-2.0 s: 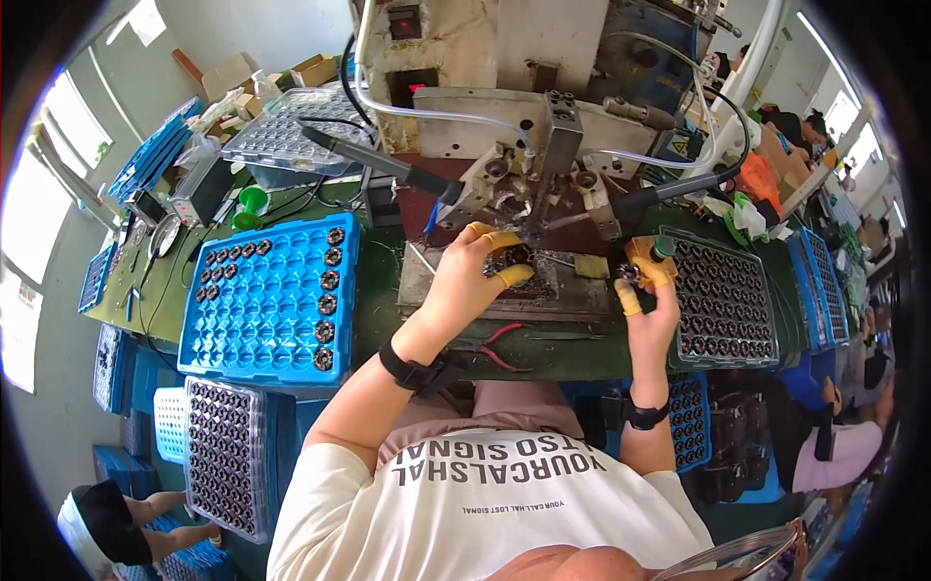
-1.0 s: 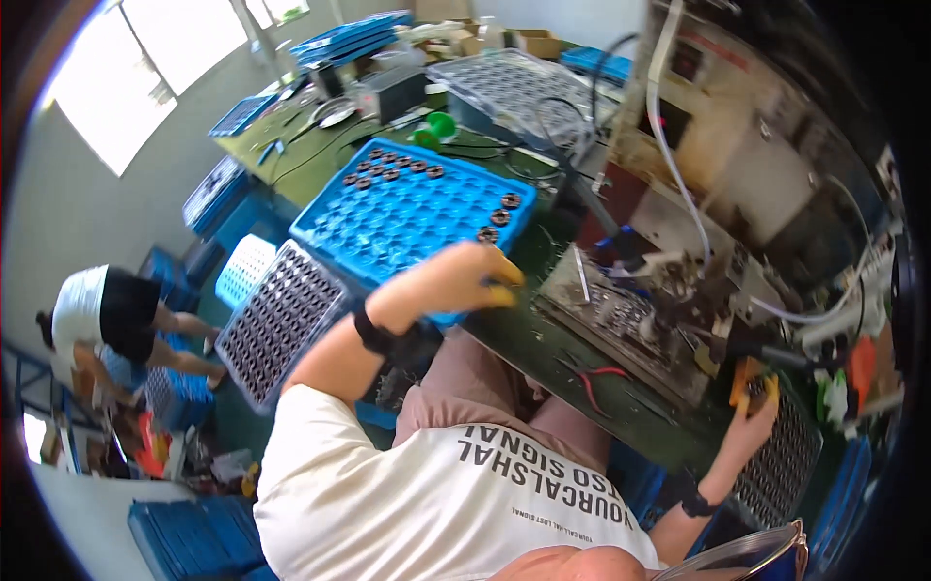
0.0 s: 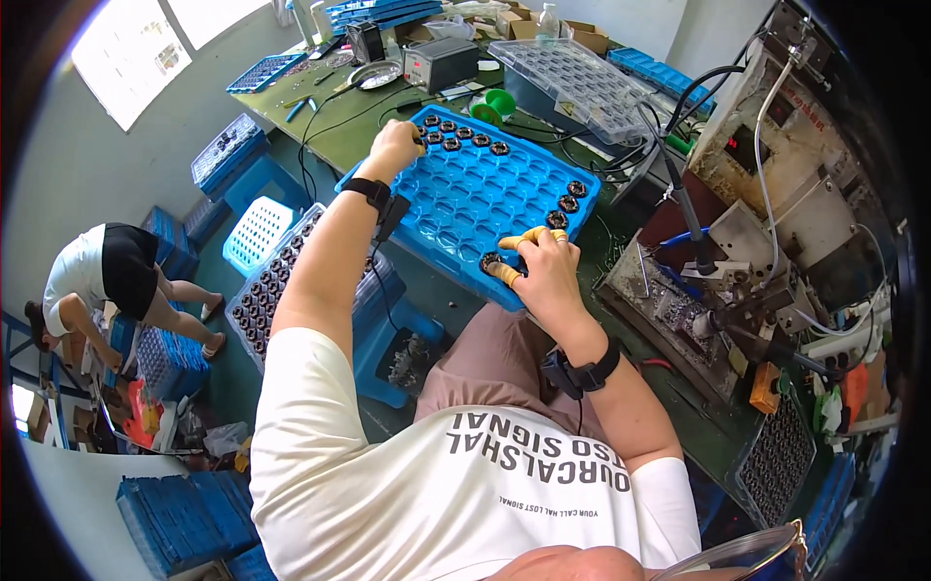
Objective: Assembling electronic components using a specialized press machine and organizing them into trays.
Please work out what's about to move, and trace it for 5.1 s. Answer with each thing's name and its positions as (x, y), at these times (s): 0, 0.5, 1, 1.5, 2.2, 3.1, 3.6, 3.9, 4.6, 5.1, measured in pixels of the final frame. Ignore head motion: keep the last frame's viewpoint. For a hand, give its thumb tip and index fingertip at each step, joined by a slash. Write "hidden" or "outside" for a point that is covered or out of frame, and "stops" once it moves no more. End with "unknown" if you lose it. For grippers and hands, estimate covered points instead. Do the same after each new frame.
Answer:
black ring-shaped coil component: (701, 322) (701, 322) (701, 322) (701, 322) (715, 316) (769, 392) (705, 385) (568, 281) (506, 242) (506, 242)
black ring-shaped coil component: (419, 141) (480, 189) (510, 199) (497, 197) (681, 292) (706, 318) stops
black ring-shaped coil component: (433, 138) (433, 138) (433, 138) (433, 138) (433, 138) (433, 138) (433, 138) (434, 133) (491, 221) (557, 232)
left hand: (422, 151)/(417, 139) (484, 206)/(486, 173) (500, 211)/(502, 194) (494, 208)/(490, 190) (670, 308)/(680, 274) (662, 327)/(676, 271) (424, 149)/(427, 131) (435, 139)/(429, 125) (488, 234)/(487, 205) (533, 252)/(537, 218)
right hand: (496, 268)/(506, 251) (699, 384)/(700, 376) (691, 410)/(694, 406) (709, 393)/(711, 386) (703, 322)/(726, 311) (762, 394)/(777, 388) (690, 389)/(710, 366) (557, 299)/(571, 272) (617, 303)/(628, 290) (726, 420)/(730, 413)

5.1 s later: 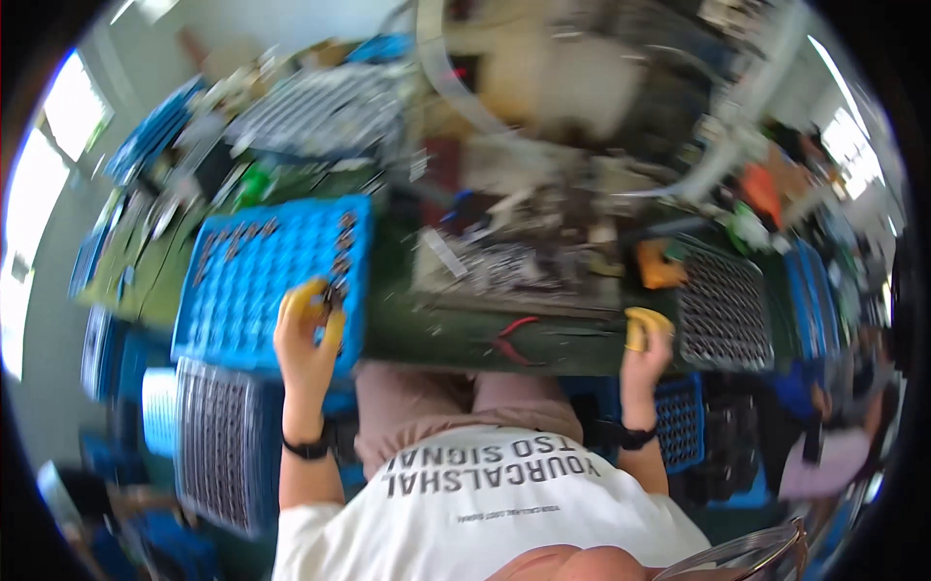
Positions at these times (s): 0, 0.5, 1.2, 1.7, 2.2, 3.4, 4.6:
black ring-shaped coil component: (535, 257) (535, 257) (534, 256) (617, 263) (653, 264) (319, 288) hidden
black ring-shaped coil component: (329, 295) (355, 314) (381, 309) (536, 258) (545, 255) (531, 264) (531, 264)
black ring-shaped coil component: (196, 283) (196, 283) (196, 283) (196, 283) (196, 283) (190, 271) (329, 284)
left hand: (335, 315)/(317, 285) (367, 318)/(353, 286) (383, 319)/(367, 293) (534, 270)/(522, 234) (536, 285)/(515, 224) (200, 279)/(186, 263) (328, 301)/(319, 270)
right hand: (633, 321)/(632, 313) (610, 320)/(615, 314) (533, 276)/(552, 245) (606, 268)/(624, 248) (644, 267)/(661, 256) (322, 293)/(324, 273) (609, 315)/(607, 311)

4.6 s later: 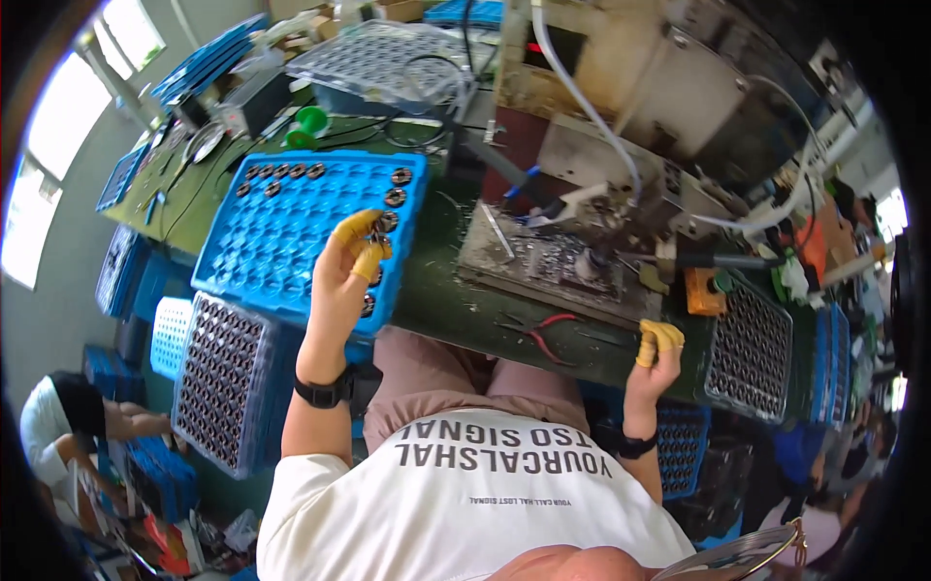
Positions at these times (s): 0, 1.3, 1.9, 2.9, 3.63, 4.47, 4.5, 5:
black ring-shaped coil component: (594, 259) (652, 265) (712, 305) (524, 312) (364, 217) stops
black ring-shaped coil component: (378, 232) (495, 248) (602, 252) stops
black ring-shaped coil component: (272, 189) (272, 189) (272, 189) (278, 184) (283, 256) (411, 243) (411, 244) (417, 251)
left hand: (374, 250)/(370, 216) (492, 268)/(484, 229) (599, 272)/(595, 231) (287, 189)/(272, 180) (304, 271)/(289, 238) (416, 261)/(404, 220) (416, 262)/(402, 222) (422, 271)/(403, 237)
right hand: (651, 331)/(649, 326) (630, 271)/(653, 251) (697, 307)/(717, 298) (522, 324)/(524, 290) (383, 225)/(388, 198) (657, 332)/(660, 319) (658, 332)/(660, 319) (665, 332)/(666, 319)

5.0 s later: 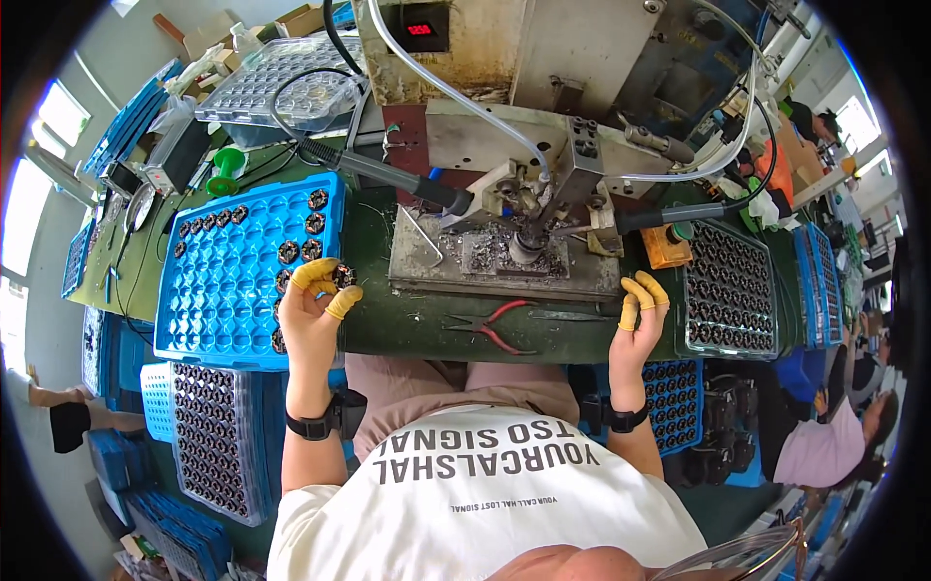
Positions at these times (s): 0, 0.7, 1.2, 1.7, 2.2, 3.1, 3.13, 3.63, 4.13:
black ring-shaped coil component: (531, 237) (533, 234) (546, 234) (688, 265) (672, 244) (346, 274) (332, 253) (305, 213) (292, 227)
black ring-shaped coil component: (343, 276) (347, 276) (370, 266) (526, 232) (532, 239) stops
black ring-shaped coil component: (240, 214) (240, 214) (240, 214) (240, 214) (240, 214) (235, 182) (234, 184) (224, 320) (327, 279)
left hand: (356, 292)/(330, 262) (361, 289)/(335, 260) (386, 280)/(364, 244) (528, 254)/(514, 210) (493, 281)/(473, 212) (235, 204)/(224, 186) (235, 209)/(223, 188) (237, 334)/(211, 310) (330, 293)/(315, 267)
right hand: (628, 295)/(626, 281) (510, 247)/(542, 214) (526, 247)/(557, 217) (673, 263)/(693, 248) (664, 248)/(680, 229) (361, 304)/(351, 270) (339, 277)/(331, 247) (299, 217)/(304, 198) (508, 317)/(500, 301)

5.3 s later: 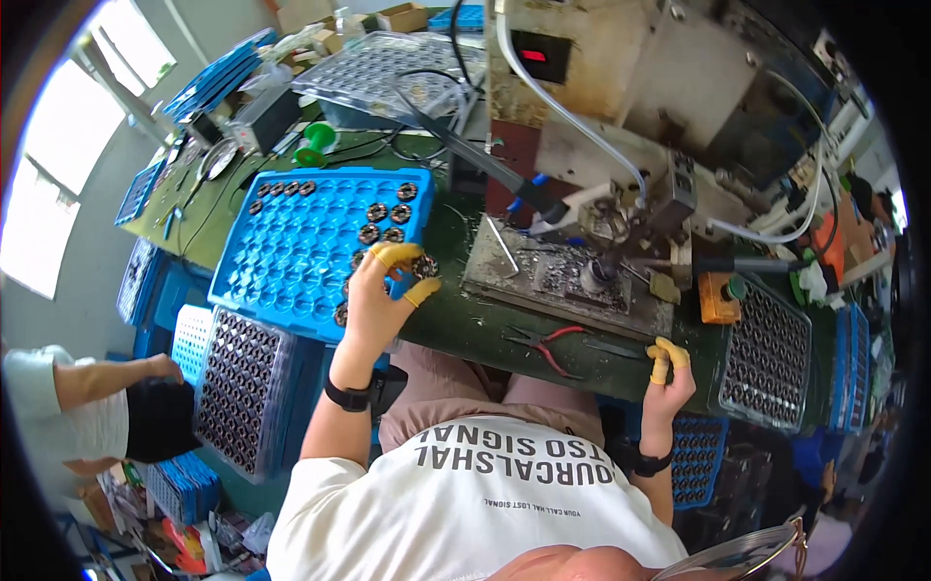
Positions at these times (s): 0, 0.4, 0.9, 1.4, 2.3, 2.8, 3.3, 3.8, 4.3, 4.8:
black ring-shaped coil component: (602, 269) (602, 269) (691, 284) (726, 297) (551, 355) (393, 183) (385, 189) stops
black ring-shaped coil component: (423, 267) (421, 269) (592, 270) (592, 262) (599, 268) stops
black ring-shaped coil component: (307, 187) (307, 187) (307, 187) (307, 187) (307, 187) (307, 187) (315, 183) (295, 170) (427, 270) (429, 276)
left hand: (432, 285)/(416, 253) (427, 287)/(415, 254) (578, 280)/(573, 240) (594, 280)/(587, 240) (296, 297)/(294, 273) (295, 271)/(298, 255) (321, 191)/(314, 178) (294, 185)/(291, 163) (427, 285)/(419, 250) (433, 292)/(423, 260)
right hand: (660, 349)/(661, 341) (613, 305)/(638, 278) (674, 289)/(698, 271) (717, 302)/(736, 289) (547, 369)/(552, 328) (388, 192)/(396, 176) (418, 288)/(418, 261) (638, 333)/(639, 320) (611, 322)/(616, 310) (611, 322)/(615, 311)

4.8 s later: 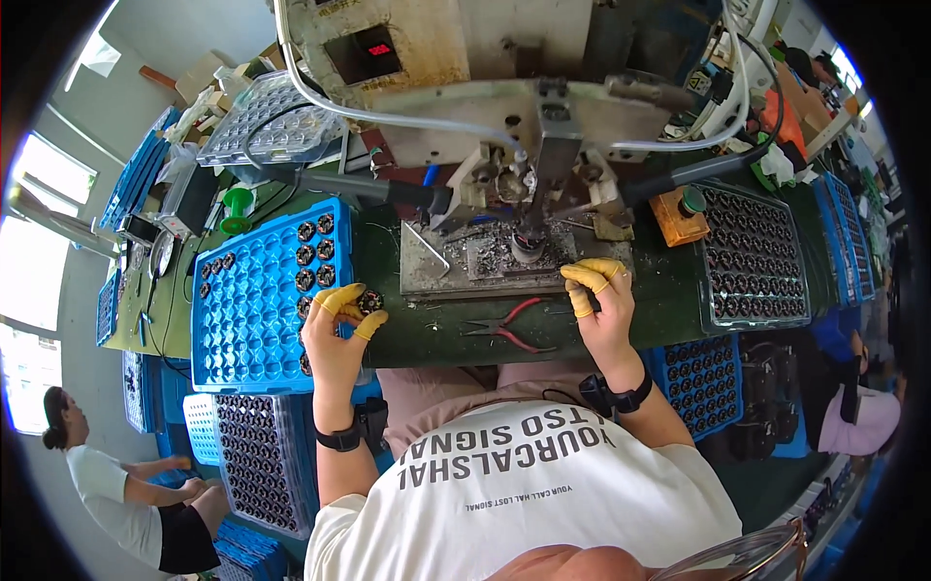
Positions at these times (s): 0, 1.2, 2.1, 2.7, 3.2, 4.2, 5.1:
black ring-shaped coil component: (528, 240) (688, 218) (692, 224) (436, 349) (294, 359) (288, 367) (288, 367)
black ring-shaped coil component: (370, 302) (514, 230) (534, 234) stops
black ring-shaped coil component: (228, 259) (228, 259) (228, 259) (223, 248) (237, 360) (361, 304) (365, 307)
left hand: (381, 314)/(360, 288) (527, 248)/(504, 210) (328, 272)/(321, 250) (234, 247)/(222, 243) (250, 356)/(237, 343) (376, 316)/(357, 289) (379, 318)/(359, 295)
right hand: (567, 282)/(566, 270) (678, 225)/(696, 205) (688, 228)/(699, 207) (450, 358)/(442, 316) (304, 361)/(298, 336) (578, 277)/(579, 266) (551, 258)/(564, 234)

